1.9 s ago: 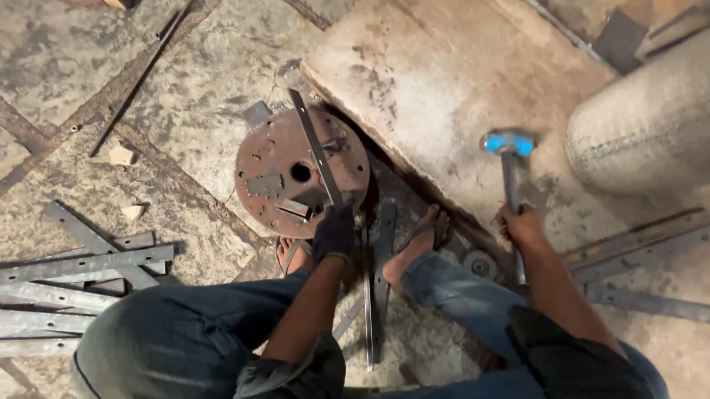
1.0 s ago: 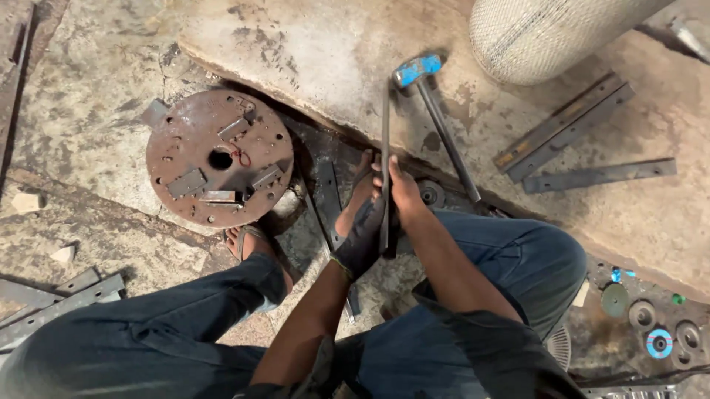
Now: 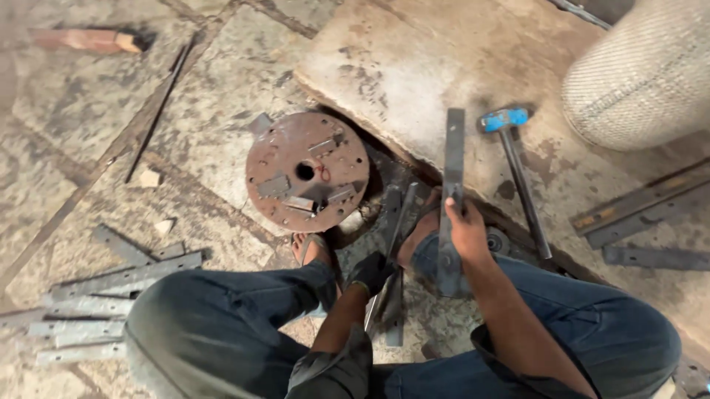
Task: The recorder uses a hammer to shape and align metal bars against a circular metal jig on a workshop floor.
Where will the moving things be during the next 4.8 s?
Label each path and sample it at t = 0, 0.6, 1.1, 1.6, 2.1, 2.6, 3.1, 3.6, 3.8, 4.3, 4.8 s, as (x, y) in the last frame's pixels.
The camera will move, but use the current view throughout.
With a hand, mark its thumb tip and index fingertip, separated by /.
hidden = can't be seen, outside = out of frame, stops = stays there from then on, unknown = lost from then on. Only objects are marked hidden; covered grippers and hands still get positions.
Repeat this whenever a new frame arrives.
flat steel bar with holes: (453, 202) (454, 204) (457, 198) (460, 198) (460, 198) (460, 202) (468, 199) (467, 209) (459, 208) stops
narrow steel straightedge bar: (389, 257) (423, 197) (447, 202) (450, 202) (450, 202) (449, 208) (452, 209) (441, 209) (445, 209) (453, 210) (456, 211)
left hand: (392, 261)/(381, 265) (435, 194)/(431, 170) (442, 190)/(442, 181) (439, 191)/(442, 184) (438, 192)/(440, 184) (440, 192)/(440, 177) (441, 190)/(444, 178) (431, 186)/(439, 178) (435, 189)/(443, 182) (444, 193)/(442, 185) (446, 195)/(448, 189)
right hand: (446, 203)/(446, 209) (447, 228)/(445, 230) (450, 222)/(445, 224) (451, 221)/(447, 223) (451, 219)/(447, 221) (452, 221)/(448, 217) (461, 222)/(455, 222) (466, 222)/(460, 223) (457, 221)/(455, 221) stops

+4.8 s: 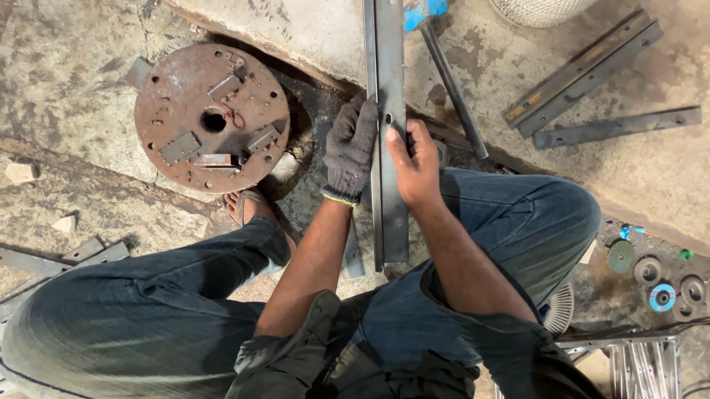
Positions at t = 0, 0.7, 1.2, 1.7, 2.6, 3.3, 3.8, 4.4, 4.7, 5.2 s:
blue-headed hammer: (444, 69) (444, 69) (444, 69) (444, 69) (444, 69) (436, 48) (414, 52) (274, 85) (282, 114) (292, 103)
flat steel bar with holes: (392, 119) (392, 120) (393, 121) (389, 125) (258, 130) (273, 137) (288, 153) (278, 141) (275, 143) (283, 141)
narrow steel straightedge bar: (374, 117) (378, 118) (377, 118) (359, 128) (312, 212) (284, 169) stops
left hand: (371, 108)/(375, 101) (372, 110)/(375, 101) (371, 111)/(374, 100) (360, 123)/(362, 114) (316, 172)/(316, 167) (317, 179)/(315, 175) (336, 189)/(329, 183) (317, 176)/(325, 187) stops
right hand: (391, 132)/(390, 133) (390, 133)/(390, 136) (390, 135)/(391, 136) (387, 138)/(386, 140) (278, 158)/(286, 152) (435, 82)/(457, 51) (423, 82)/(438, 80) (286, 126)/(302, 134) (296, 147)/(309, 156) (307, 152)/(317, 162)

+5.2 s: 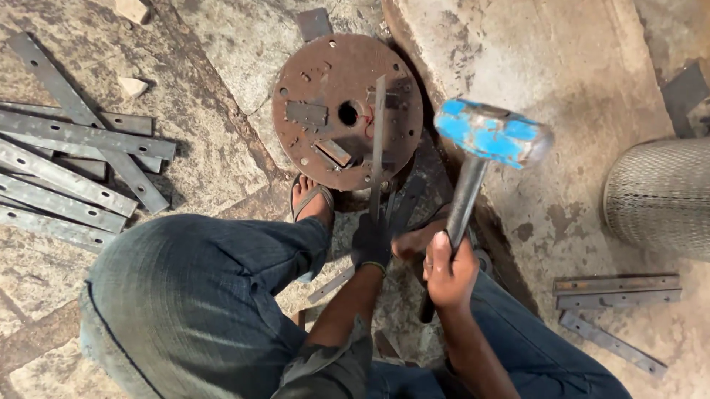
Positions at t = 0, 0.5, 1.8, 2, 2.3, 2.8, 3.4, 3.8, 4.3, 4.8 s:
blue-headed hammer: (468, 188) (419, 154) (461, 172) (512, 165) (414, 149) (475, 172) (438, 171) (489, 180) (452, 174) (409, 136)
right hand: (440, 236)/(435, 245) (413, 186)/(425, 191) (436, 213)/(432, 227) (455, 212)/(450, 219) (416, 184)/(426, 187) (443, 212)/(438, 226) (420, 209)/(420, 223) (436, 218)/(433, 222) (423, 212)/(426, 223) (410, 170)/(418, 179)

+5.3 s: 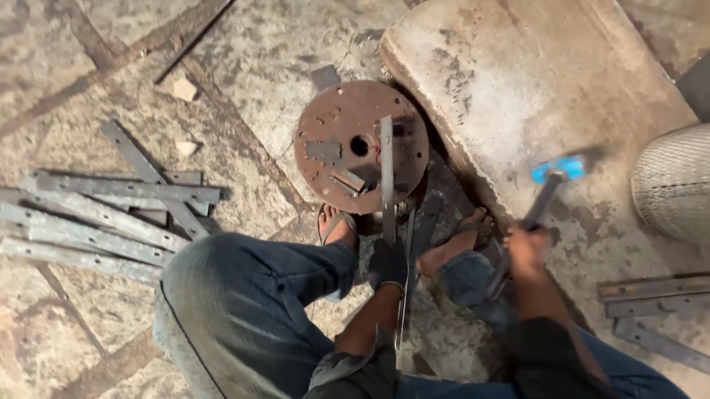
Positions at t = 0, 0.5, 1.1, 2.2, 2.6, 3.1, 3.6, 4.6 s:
blue-headed hammer: (537, 208) (574, 231) (605, 283) stops
flat steel bar with holes: (388, 186) (398, 180) (489, 273) (514, 277) (544, 278) (546, 286) (550, 286) (554, 291)
narrow steel straightedge bar: (405, 277) (405, 277) (405, 277) (428, 266) (523, 257) (556, 291) stops
left hand: (397, 238)/(387, 248) (416, 234)/(391, 234) (473, 298)/(466, 294) (429, 264)/(420, 254) (524, 244)/(523, 236) (554, 275)/(553, 258) (550, 275)/(551, 262) (545, 279)/(548, 261)
right hand: (515, 221)/(516, 224) (540, 239)/(555, 236) (501, 248)/(483, 256) (527, 285)/(504, 267) (553, 289)/(527, 283) (547, 290)/(533, 285) (551, 290)/(533, 286) (554, 291)/(539, 287)

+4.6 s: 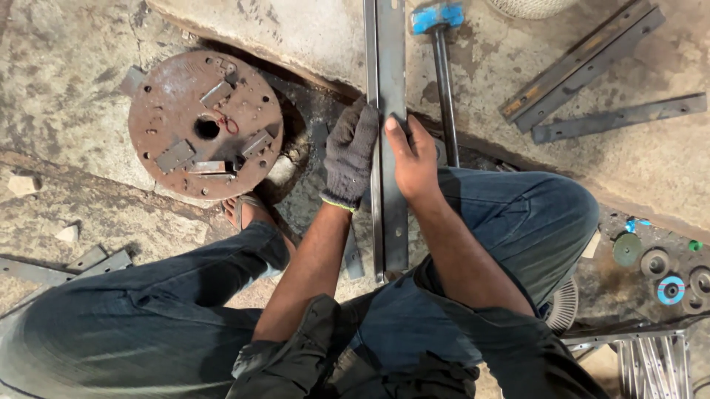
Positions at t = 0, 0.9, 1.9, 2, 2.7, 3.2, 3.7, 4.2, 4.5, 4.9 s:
left hand: (371, 118)/(370, 101) (370, 120)/(373, 99) (367, 115)/(359, 91) (371, 120)/(368, 93) (372, 120)/(376, 91) stops
right hand: (390, 122)/(386, 129) (392, 118)/(385, 124) (384, 124)/(388, 102) (382, 125)/(388, 103) (382, 128)/(383, 98) stops

